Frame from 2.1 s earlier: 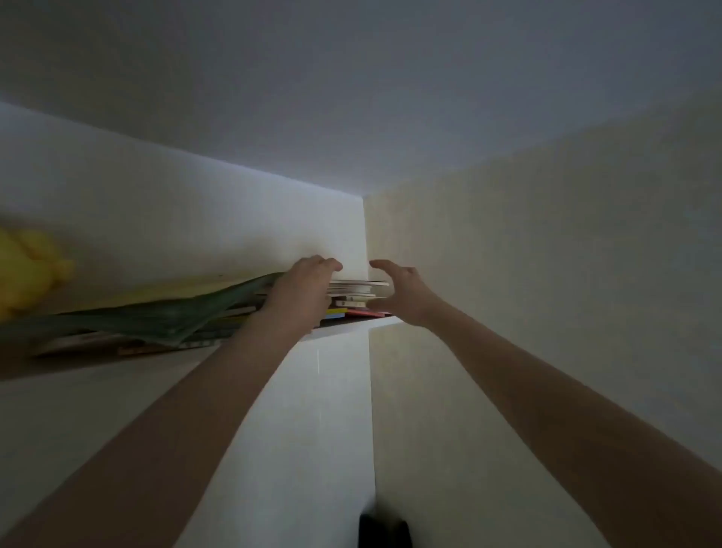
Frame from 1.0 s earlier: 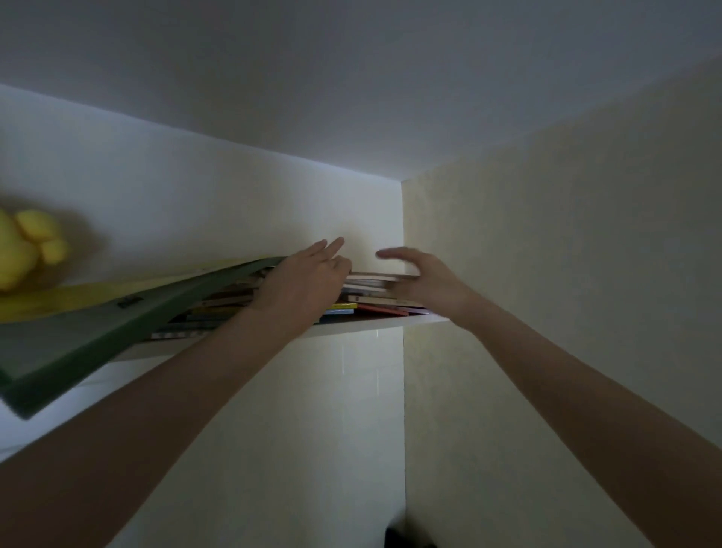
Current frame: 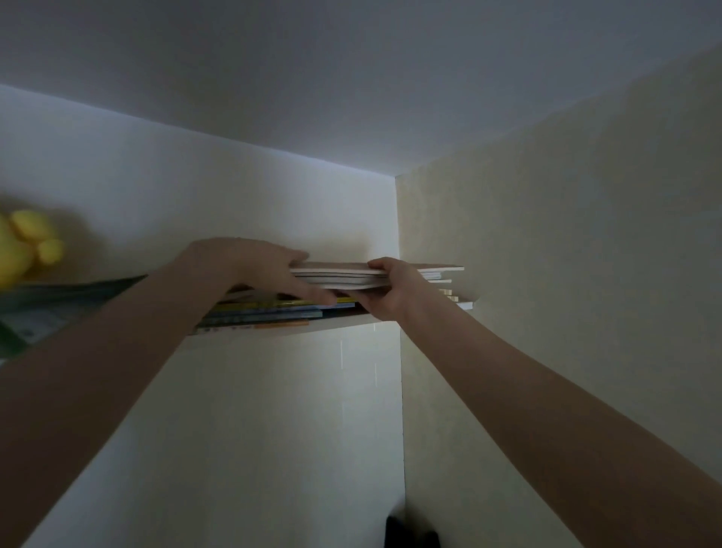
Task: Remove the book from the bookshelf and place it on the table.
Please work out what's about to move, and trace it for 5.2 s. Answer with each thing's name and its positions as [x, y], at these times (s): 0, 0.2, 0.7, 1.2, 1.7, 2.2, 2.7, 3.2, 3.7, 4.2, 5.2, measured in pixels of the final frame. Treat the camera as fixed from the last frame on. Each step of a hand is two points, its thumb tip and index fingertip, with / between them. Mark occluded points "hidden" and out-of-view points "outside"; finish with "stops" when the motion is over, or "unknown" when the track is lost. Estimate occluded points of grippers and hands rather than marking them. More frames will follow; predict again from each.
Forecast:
stack of magazines with brown cover on top: [355, 276] [369, 272] [408, 267] [419, 279] [418, 258] [391, 241] [408, 262] [467, 383] outside outside outside
left hand: [342, 300]/[311, 250] [367, 227]/[340, 263] [367, 244]/[325, 229] [384, 276]/[384, 259] [379, 258]/[364, 238] [356, 243]/[341, 233] [370, 276]/[346, 255] [424, 398]/[400, 375] outside/[425, 535] outside outside
right hand: [356, 264]/[357, 270] [376, 262]/[369, 263] [444, 259]/[428, 250] [476, 270]/[448, 258] [453, 270]/[446, 256] [440, 305]/[514, 240] [457, 335]/[494, 270] [523, 466]/[553, 387] outside/[573, 538] outside outside

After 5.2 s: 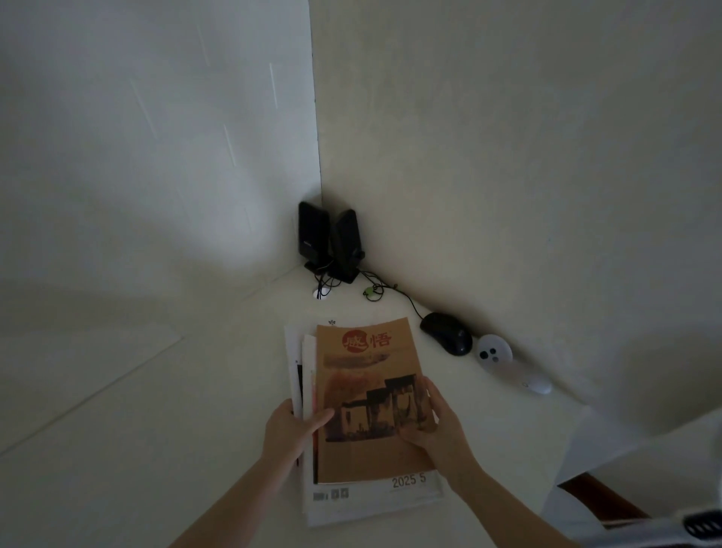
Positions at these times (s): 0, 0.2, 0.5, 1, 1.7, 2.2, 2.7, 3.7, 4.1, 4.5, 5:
stack of magazines with brown cover on top: [367, 409] [366, 408] [369, 412] [400, 392] [484, 359] stops
left hand: [334, 409]/[315, 410] [317, 391]/[297, 402] [310, 400]/[282, 414] [356, 392]/[340, 419] [379, 352]/[330, 318] unknown
right hand: [401, 433]/[418, 380] [392, 414]/[420, 367] [396, 383]/[423, 353] [397, 418]/[443, 379] [432, 375]/[459, 331] outside outside outside unknown

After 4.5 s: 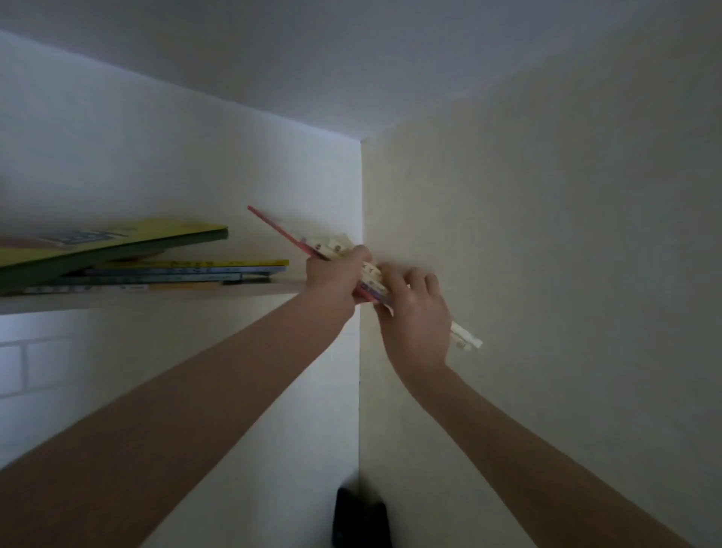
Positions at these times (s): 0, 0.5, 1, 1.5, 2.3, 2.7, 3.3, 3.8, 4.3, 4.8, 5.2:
bunch of cream textbooks and purple book: [370, 279] [351, 307] [387, 351] [448, 547] outside outside outside outside stops
large yellow English workbook: [102, 246] [102, 246] [102, 246] [102, 246] [102, 246] [102, 246] [102, 246] [102, 246] [102, 246] [102, 246] [71, 249]
left hand: [370, 258]/[349, 258] [332, 277]/[331, 253] [350, 313]/[326, 262] [402, 504]/[386, 453] outside outside outside outside/[350, 522] [365, 468]/[349, 409] [261, 285]/[245, 219] [89, 286]/[52, 251]
right hand: [379, 310]/[385, 271] [388, 335]/[385, 317] [437, 377]/[463, 307] outside/[504, 483] outside outside outside outside/[431, 521] [379, 486]/[415, 404] [255, 313]/[309, 224] [137, 267]/[183, 210]

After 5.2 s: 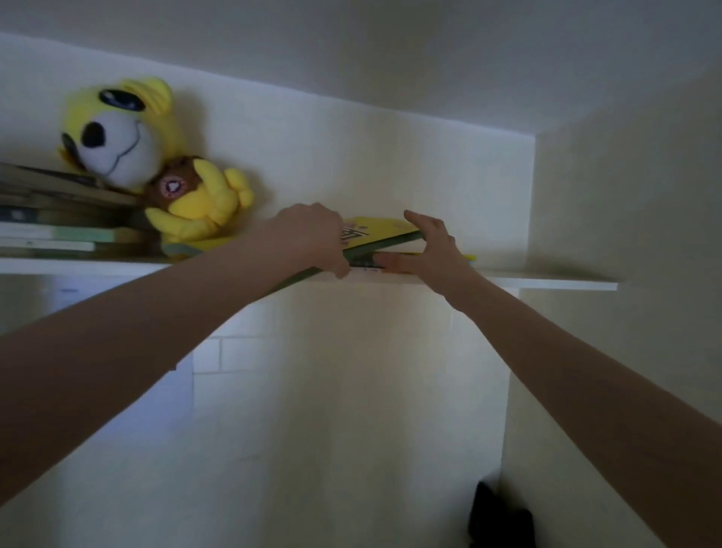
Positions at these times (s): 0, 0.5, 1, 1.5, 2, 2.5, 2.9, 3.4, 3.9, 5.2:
large yellow English workbook: [338, 241] [316, 235] [396, 267] [555, 422] outside outside outside outside outside outside
left hand: [349, 267]/[330, 241] [375, 226]/[359, 223] [364, 224]/[331, 208] [492, 370]/[453, 332] [517, 525]/[485, 477] outside outside outside [407, 529]/[394, 502] [346, 258]/[339, 209]
right hand: [376, 255]/[402, 212] [366, 199]/[359, 212] [462, 233]/[451, 210] [603, 395]/[591, 363] outside/[621, 533] outside outside outside [443, 543]/[460, 517] [382, 245]/[400, 221]

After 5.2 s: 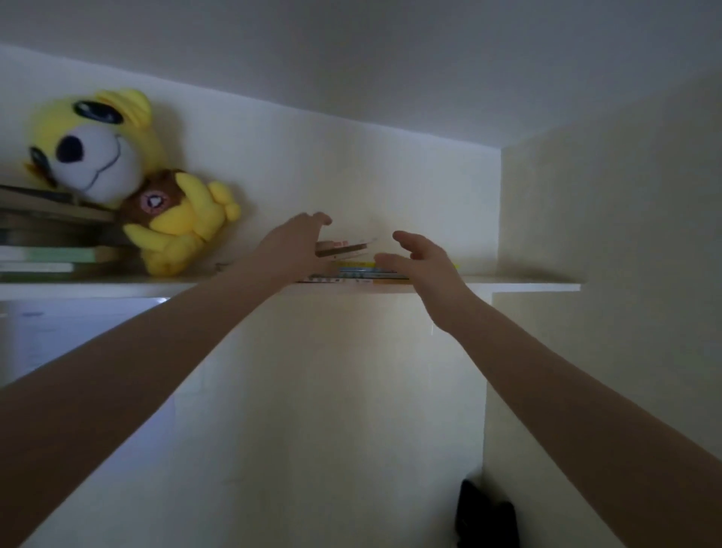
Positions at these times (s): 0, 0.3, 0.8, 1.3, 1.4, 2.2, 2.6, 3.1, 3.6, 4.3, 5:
white deer-cover book and brown book: [327, 252] [327, 249] [344, 242] [372, 271] [391, 274] [397, 301] [438, 410] [463, 529] outside outside outside
left hand: [339, 270]/[329, 222] [325, 268]/[313, 251] [332, 244]/[339, 222] [300, 236]/[309, 237] [278, 234]/[280, 241] [344, 269]/[313, 239] [382, 379]/[357, 316] [404, 503]/[389, 455] outside/[379, 543] outside outside
right hand: [376, 257]/[390, 233] [371, 255]/[374, 241] [371, 192]/[341, 239] [401, 269]/[396, 252] [428, 272]/[418, 255] [476, 302]/[503, 253] [494, 397]/[537, 345] [498, 524]/[530, 476] outside outside outside

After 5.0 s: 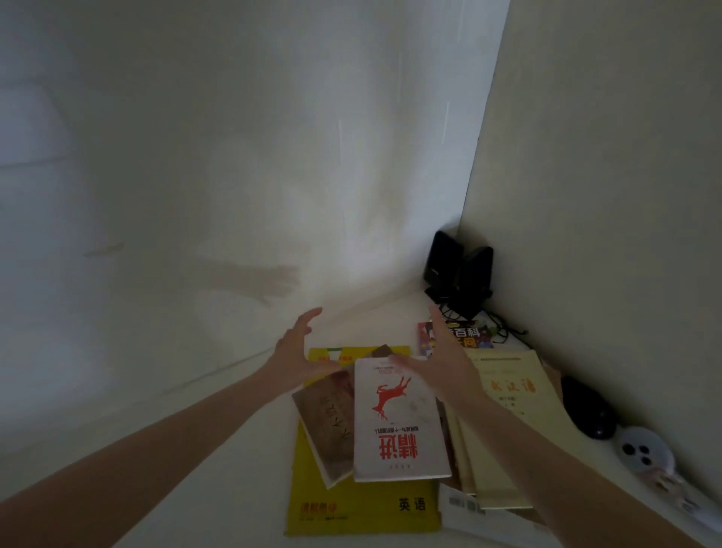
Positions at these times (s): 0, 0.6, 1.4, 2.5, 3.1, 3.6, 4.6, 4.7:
bunch of colorful children's books: hidden hidden hidden hidden hidden hidden outside [437, 146]
left hand: [347, 370]/[324, 310] [331, 203]/[293, 99] unknown
right hand: [387, 354]/[432, 301] [371, 198]/[454, 97] unknown

